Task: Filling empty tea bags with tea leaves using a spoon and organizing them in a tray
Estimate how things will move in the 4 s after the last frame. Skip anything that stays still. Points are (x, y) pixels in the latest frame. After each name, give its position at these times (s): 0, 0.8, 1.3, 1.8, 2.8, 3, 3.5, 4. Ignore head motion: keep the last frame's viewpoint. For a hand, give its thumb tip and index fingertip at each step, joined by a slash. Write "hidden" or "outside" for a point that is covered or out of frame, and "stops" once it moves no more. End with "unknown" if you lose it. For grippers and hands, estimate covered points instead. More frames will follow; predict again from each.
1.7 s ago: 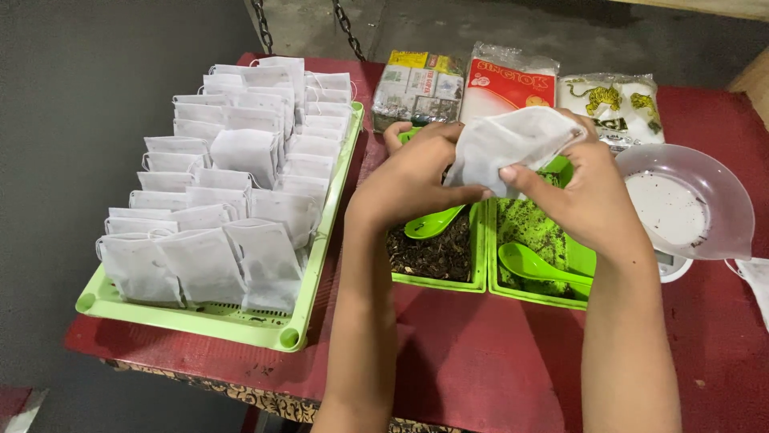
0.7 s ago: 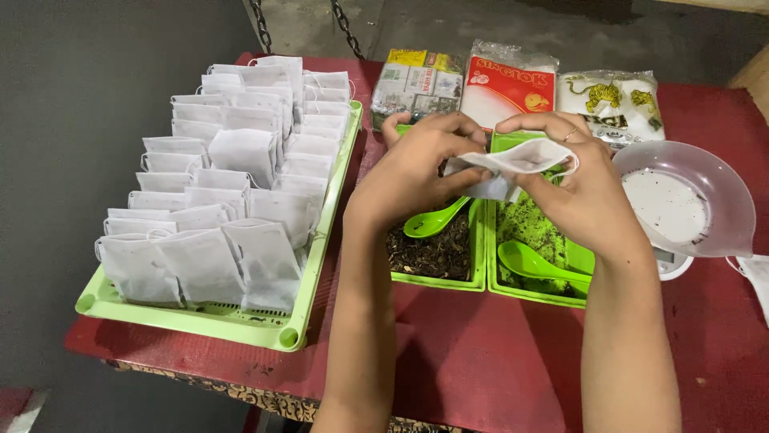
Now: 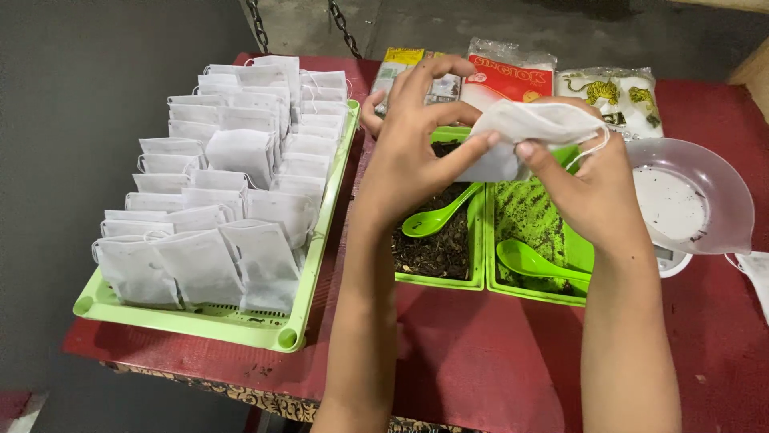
white drawstring tea bag: (517, 137) (518, 142) (521, 123) (521, 123) (506, 121) (504, 123) (504, 124) (498, 119)
left hand: (497, 139)/(482, 141) (496, 151)/(479, 161) (489, 135)/(474, 157) (497, 147)/(476, 149) (499, 146)/(494, 150) (494, 153)/(491, 140) (494, 155)/(490, 153) (490, 149)/(470, 166)
right hand: (520, 143)/(530, 111) (511, 152)/(524, 117) (514, 141)/(515, 138) (516, 140)/(511, 133) (518, 136)/(515, 125) (510, 145)/(502, 143) (510, 147)/(515, 124) (496, 159)/(499, 144)

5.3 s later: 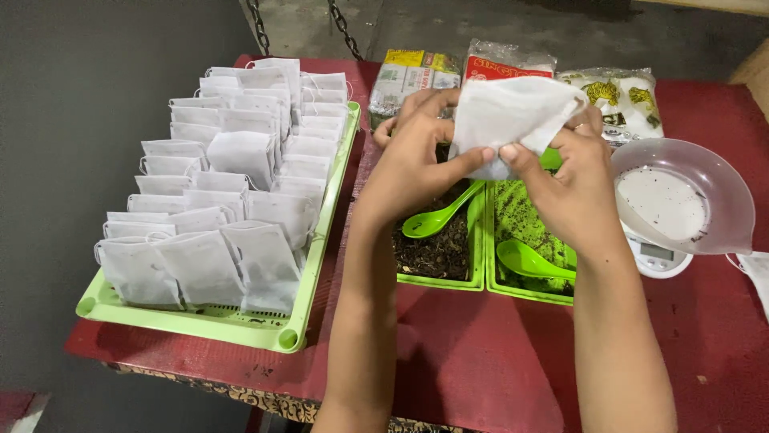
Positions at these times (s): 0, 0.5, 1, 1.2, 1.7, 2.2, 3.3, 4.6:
white drawstring tea bag: (507, 123) (495, 124) (490, 141) (477, 147) (464, 153) (506, 129) (691, 173) (681, 171)
left hand: (490, 152)/(476, 165) (482, 150)/(466, 156) (471, 162)/(452, 164) (461, 143)/(456, 140) (434, 144)/(430, 145) (474, 119)/(468, 123) (644, 156)/(640, 143) (649, 175)/(638, 157)
right hand: (503, 145)/(503, 134) (506, 147)/(507, 133) (504, 144)/(507, 143) (502, 146)/(505, 143) (489, 152)/(504, 165) (537, 131)/(548, 132) (734, 199)/(739, 190) (709, 198)/(706, 186)

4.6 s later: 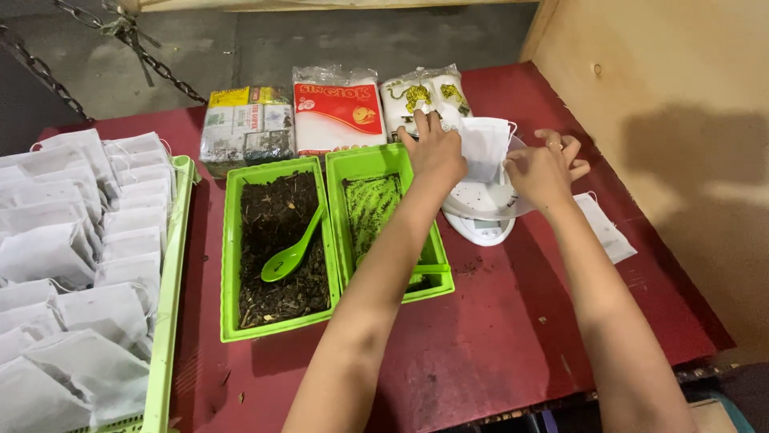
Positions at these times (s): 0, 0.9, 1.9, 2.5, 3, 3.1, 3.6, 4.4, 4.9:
white drawstring tea bag: (483, 150) (484, 142) (172, 198) (86, 381) (95, 388) stops
white drawstring tea bag: (606, 230) (606, 230) (606, 230) (606, 230) (606, 230) (606, 230) (606, 230) (598, 242) (596, 243)
left hand: (461, 160)/(451, 145) (452, 149)/(447, 142) (132, 223)/(139, 224) (48, 390)/(42, 392) (7, 363)/outside (39, 321)/(29, 322) (299, 201)/(297, 201) (569, 211)/(570, 210) (575, 227)/(571, 224)
right hand: (511, 166)/(508, 156) (512, 157)/(514, 149) (216, 204)/(221, 196) (124, 376)/(128, 365) (152, 330)/(156, 318) (162, 306)/(165, 295) (311, 197)/(311, 190) (594, 206)/(592, 195) (594, 224)/(590, 216)

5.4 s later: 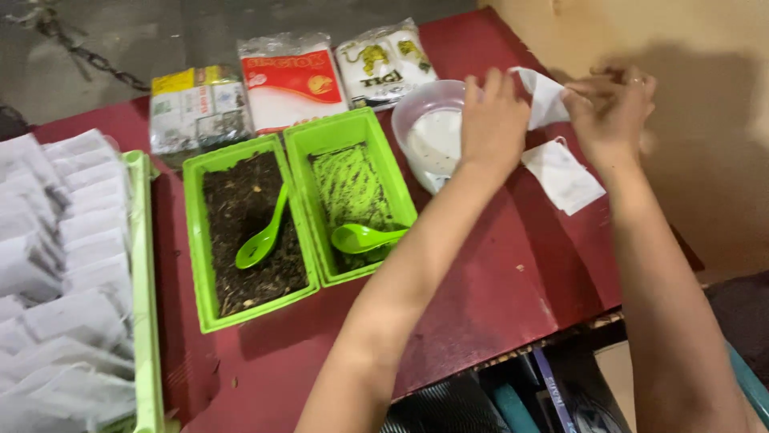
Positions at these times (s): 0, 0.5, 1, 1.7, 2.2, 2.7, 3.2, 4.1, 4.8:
white drawstring tea bag: (544, 100) (265, 129) (188, 171) (191, 200) (164, 228) (165, 229) (175, 223) (161, 235) (161, 234)
left hand: (515, 116)/(516, 103) (290, 127)/(292, 139) (236, 146)/(236, 156) (188, 185)/(144, 160) (214, 195)/(208, 207) (228, 206)/(196, 177) (250, 201)/(212, 187) (209, 188)/(208, 185) (216, 181)/(216, 198)
right hand: (566, 97)/(585, 81) (309, 134)/(301, 130) (255, 132)/(252, 85) (260, 144)/(266, 146) (248, 175)/(239, 156) (232, 179)/(241, 168) (236, 174)/(247, 166) (242, 179)/(225, 170) (245, 182)/(239, 179)

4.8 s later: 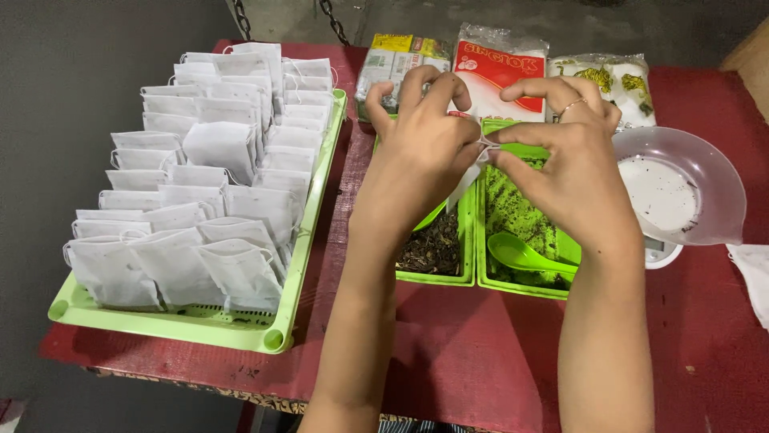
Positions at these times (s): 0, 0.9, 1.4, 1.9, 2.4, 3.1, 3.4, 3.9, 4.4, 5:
white drawstring tea bag: (469, 172) (483, 154) (486, 141) (485, 144) (485, 135) (438, 127) (440, 125) (444, 128) (444, 129) (435, 136)
green plastic spoon: (429, 216) (429, 216) (429, 216) (429, 216) (429, 216) (429, 216) (418, 215) (421, 220) (418, 209) (417, 195)
left hand: (480, 142)/(465, 158) (481, 148)/(452, 127) (462, 132)/(450, 131) (503, 194)/(502, 122) (490, 222)/(475, 99) (409, 155)/(408, 127) (414, 158)/(410, 131) (412, 165)/(412, 137) (413, 165)/(414, 135) (401, 159)/(400, 149)
right hand: (493, 154)/(491, 149) (520, 123)/(528, 118) (530, 116)/(536, 108) (522, 127)/(521, 114) (528, 122)/(530, 108) (480, 174)/(476, 160) (489, 203)/(504, 206) (472, 201)/(486, 198) (455, 190)/(458, 182) (436, 178)/(436, 144)

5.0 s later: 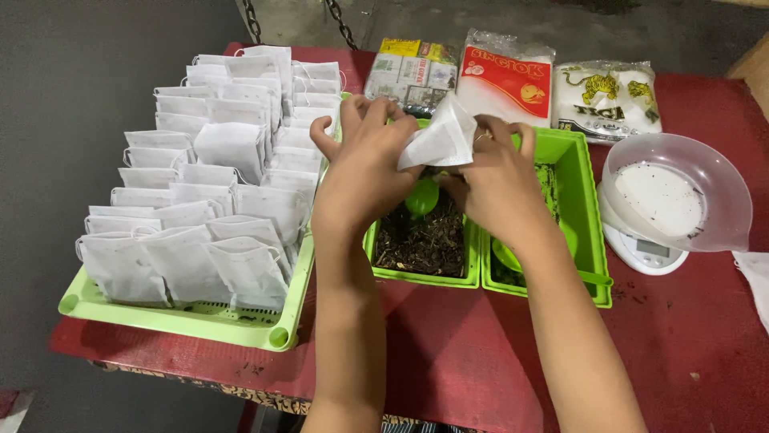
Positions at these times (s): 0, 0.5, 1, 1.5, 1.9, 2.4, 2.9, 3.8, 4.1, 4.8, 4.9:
white drawstring tea bag: (441, 140) (441, 148) (432, 147) (430, 147) (426, 149) (423, 147) (425, 146) (429, 146) stops
green plastic spoon: (423, 196) (435, 187) (443, 203) (432, 223) (430, 207) (432, 240) (431, 243) (445, 236) (438, 243) (450, 245) (443, 237)
left hand: (407, 162)/(406, 152) (415, 180)/(407, 163) (407, 174)/(398, 166) (410, 176)/(398, 164) (397, 176)/(398, 165) (395, 174)/(389, 167) (398, 176)/(393, 167) (411, 176)/(399, 165) (412, 177)/(399, 166) (408, 176)/(400, 155) (408, 175)/(402, 155)
right hand: (441, 180)/(442, 148) (458, 187)/(467, 186) (475, 186)/(471, 182) (457, 198)/(451, 189) (451, 191)/(456, 184) (446, 212)/(443, 206) (446, 226)/(449, 220) (473, 230)/(468, 220) (464, 231)/(464, 220) (469, 227)/(465, 222) (460, 217)/(460, 207)

